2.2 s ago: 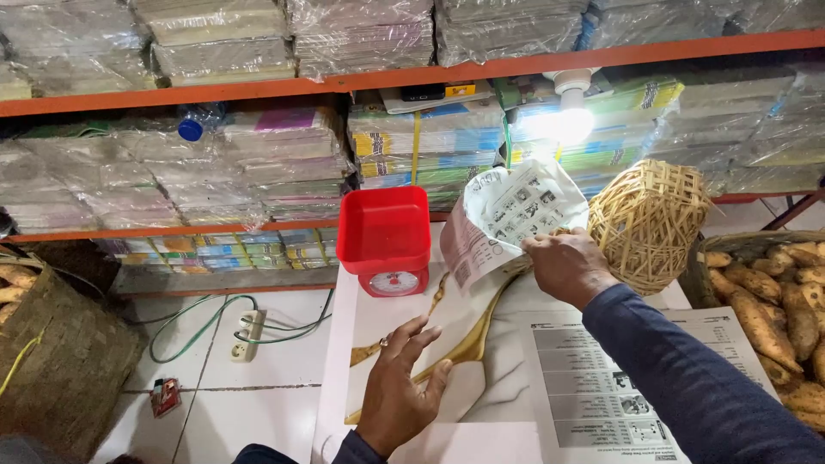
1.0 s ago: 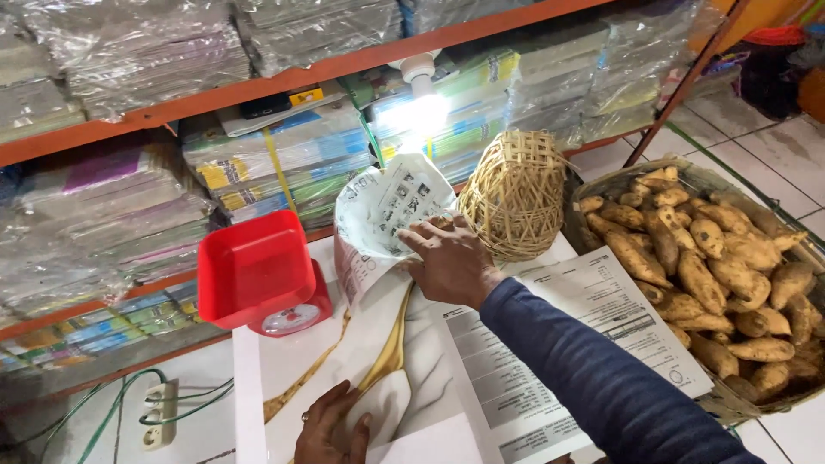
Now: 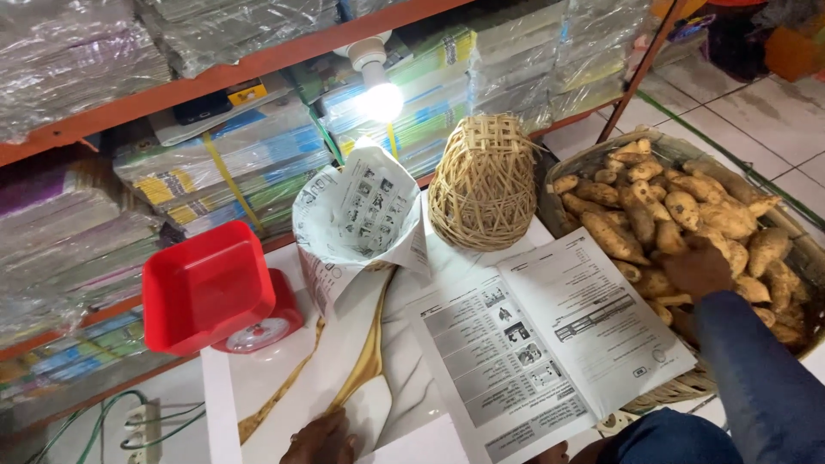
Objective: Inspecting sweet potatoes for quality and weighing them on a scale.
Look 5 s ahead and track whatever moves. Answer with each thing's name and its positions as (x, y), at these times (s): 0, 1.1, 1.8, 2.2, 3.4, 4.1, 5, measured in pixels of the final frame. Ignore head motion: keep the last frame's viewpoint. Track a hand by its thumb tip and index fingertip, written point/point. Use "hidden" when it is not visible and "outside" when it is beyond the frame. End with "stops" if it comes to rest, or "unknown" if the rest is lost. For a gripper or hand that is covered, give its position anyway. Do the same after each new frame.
sweet potato with dark spots: hidden (456, 348) (485, 341) (504, 373) (503, 417) (498, 413) (486, 389)
left hand: (353, 443)/(342, 411) (459, 401)/(433, 345) (479, 389)/(458, 344) (506, 420)/(481, 376) (518, 451)/(506, 417) (497, 443)/(498, 435) (500, 429)/(490, 371)
right hand: (649, 251)/(687, 241) (471, 366)/(447, 313) (512, 337)/(482, 292) (508, 339)/(499, 340) (524, 345)/(501, 386) (535, 342)/(503, 386) (486, 365)/(477, 345)

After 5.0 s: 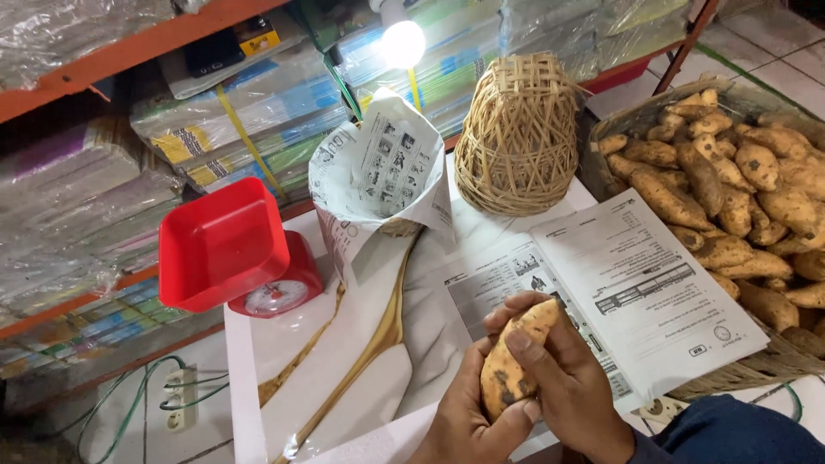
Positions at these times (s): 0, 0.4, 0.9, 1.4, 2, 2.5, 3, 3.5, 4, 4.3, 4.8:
sweet potato with dark spots: (516, 358) (532, 374) (531, 368) (520, 358) (531, 362) (528, 357) (524, 355) (517, 325) (496, 287) (504, 293) (482, 306)
left hand: (530, 402)/(521, 340) (541, 435)/(537, 341) (551, 409)/(501, 332) (515, 379)/(500, 337) (546, 417)/(522, 340) (553, 404)/(514, 334) (547, 397)/(512, 323) (536, 379)/(493, 312) (501, 338)/(486, 274) (504, 339)/(491, 284) (491, 356)/(476, 285)
right hand: (516, 332)/(507, 311) (579, 312)/(526, 341) (566, 290)/(527, 330) (536, 315)/(526, 331) (580, 289)/(530, 323) (564, 293)/(531, 318) (543, 293)/(525, 315) (539, 291)/(512, 249) (521, 241)/(487, 203) (576, 217)/(496, 242) (535, 230)/(475, 254)

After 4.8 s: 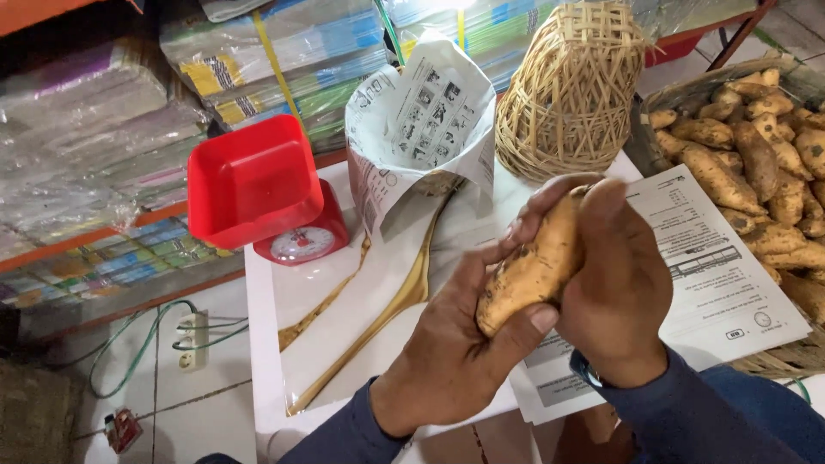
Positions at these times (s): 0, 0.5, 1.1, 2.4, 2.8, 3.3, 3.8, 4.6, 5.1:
sweet potato with dark spots: (538, 267) (550, 282) (549, 283) (526, 282) (536, 278) (531, 277) (519, 282) (522, 287) (523, 289)
left hand: (543, 319)/(526, 247) (539, 342)/(532, 250) (555, 344)/(523, 246) (490, 277)/(530, 254) (519, 306)/(536, 240) (522, 310)/(530, 237) (502, 316)/(501, 246) (507, 318)/(507, 250) (504, 321)/(506, 254)
right hand: (617, 184)/(534, 212) (675, 193)/(572, 252) (680, 198)/(566, 229) (578, 213)/(535, 231) (541, 244)/(517, 222) (579, 227)/(508, 213) (545, 277)/(505, 240) (551, 292)/(503, 248) (555, 281)/(500, 247)

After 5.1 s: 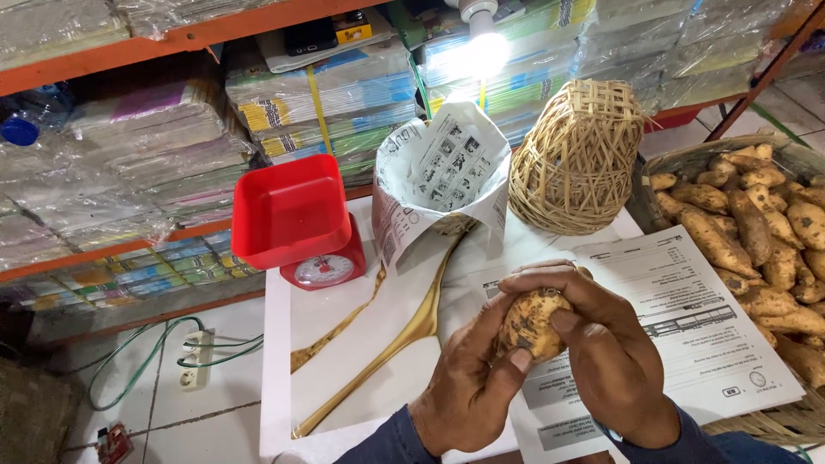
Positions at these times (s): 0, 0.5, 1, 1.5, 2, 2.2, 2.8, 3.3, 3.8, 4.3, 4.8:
sweet potato with dark spots: (535, 324) (521, 314) (525, 318) (513, 312) (532, 325) (526, 319) (525, 336) (524, 318) (534, 327) (540, 330) (529, 321)
left hand: (516, 351)/(520, 291) (507, 337)/(510, 278) (532, 347)/(515, 304) (517, 339)/(525, 302) (519, 344)/(538, 316) (522, 349)/(522, 290) (545, 365)/(518, 305) (540, 358)/(515, 303) (543, 369)/(507, 298) (529, 358)/(512, 304) (552, 371)/(531, 294)
right hand: (564, 317)/(515, 284) (559, 269)/(505, 277) (570, 252)/(509, 284) (520, 292)/(500, 265) (604, 265)/(511, 267) (535, 305)/(523, 280) (569, 280)/(531, 302) (531, 300)/(524, 264) (593, 261)/(524, 263) (603, 247)/(540, 290) (588, 252)/(514, 267)

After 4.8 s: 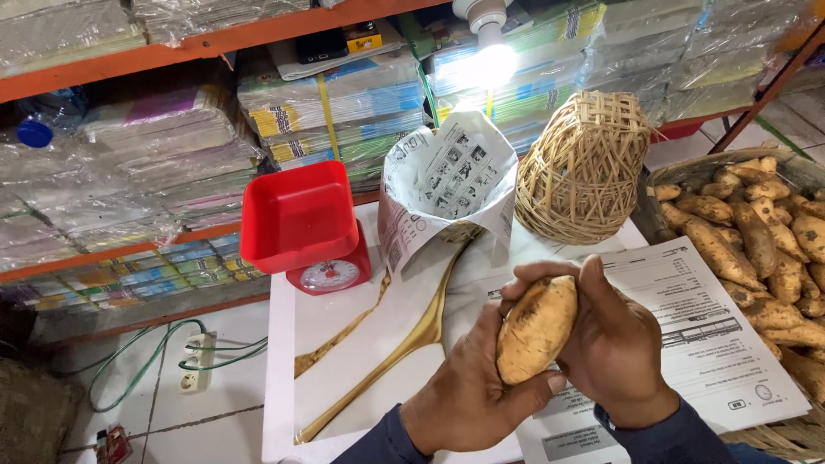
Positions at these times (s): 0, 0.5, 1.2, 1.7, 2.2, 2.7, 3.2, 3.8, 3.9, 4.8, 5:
sweet potato with dark spots: (536, 329) (519, 314) (518, 324) (521, 325) (520, 326) (540, 335) (531, 323) (534, 317) (538, 324) (492, 295) (497, 299)
left hand: (559, 379)/(538, 301) (523, 382)/(534, 301) (488, 314)/(536, 293) (495, 319)/(534, 304) (495, 322)/(535, 310) (533, 363)/(538, 316) (517, 338)/(540, 313) (540, 353)/(515, 297) (547, 362)/(516, 305) (458, 289)/(481, 253) (467, 291)/(502, 259)
right hand: (595, 260)/(521, 274) (535, 347)/(518, 251) (541, 328)/(523, 256) (540, 340)/(521, 261) (540, 331)/(523, 262) (577, 281)/(546, 298) (551, 339)/(531, 253) (527, 312)/(531, 268) (549, 286)/(537, 287) (549, 305)/(523, 305) (500, 336)/(518, 247)

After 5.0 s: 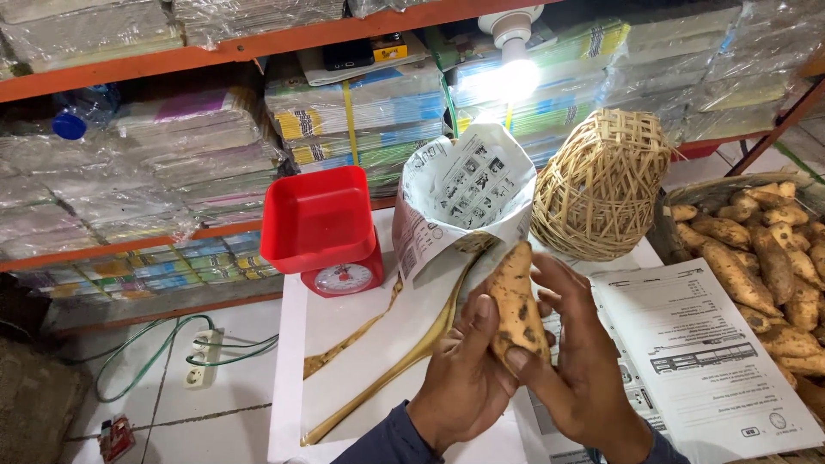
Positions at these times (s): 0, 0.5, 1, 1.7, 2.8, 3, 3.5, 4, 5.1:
sweet potato with dark spots: (513, 309) (534, 344) (523, 346) (529, 351) (531, 354) (535, 355) (543, 345) (537, 345) (535, 353)
left hand: (484, 301)/(519, 271) (505, 311)/(546, 302) (530, 355)/(525, 320) (512, 322)/(548, 351) (520, 327)/(553, 371) (521, 329)/(544, 350) (538, 343)/(551, 312) (546, 353)/(542, 308) (505, 313)/(561, 346)
right hand: (516, 347)/(537, 259) (547, 318)/(534, 273) (572, 300)/(516, 282) (566, 299)/(510, 286) (557, 326)/(519, 295) (579, 297)/(524, 294) (559, 317)/(527, 281) (549, 323)/(526, 277) (566, 309)/(532, 271)

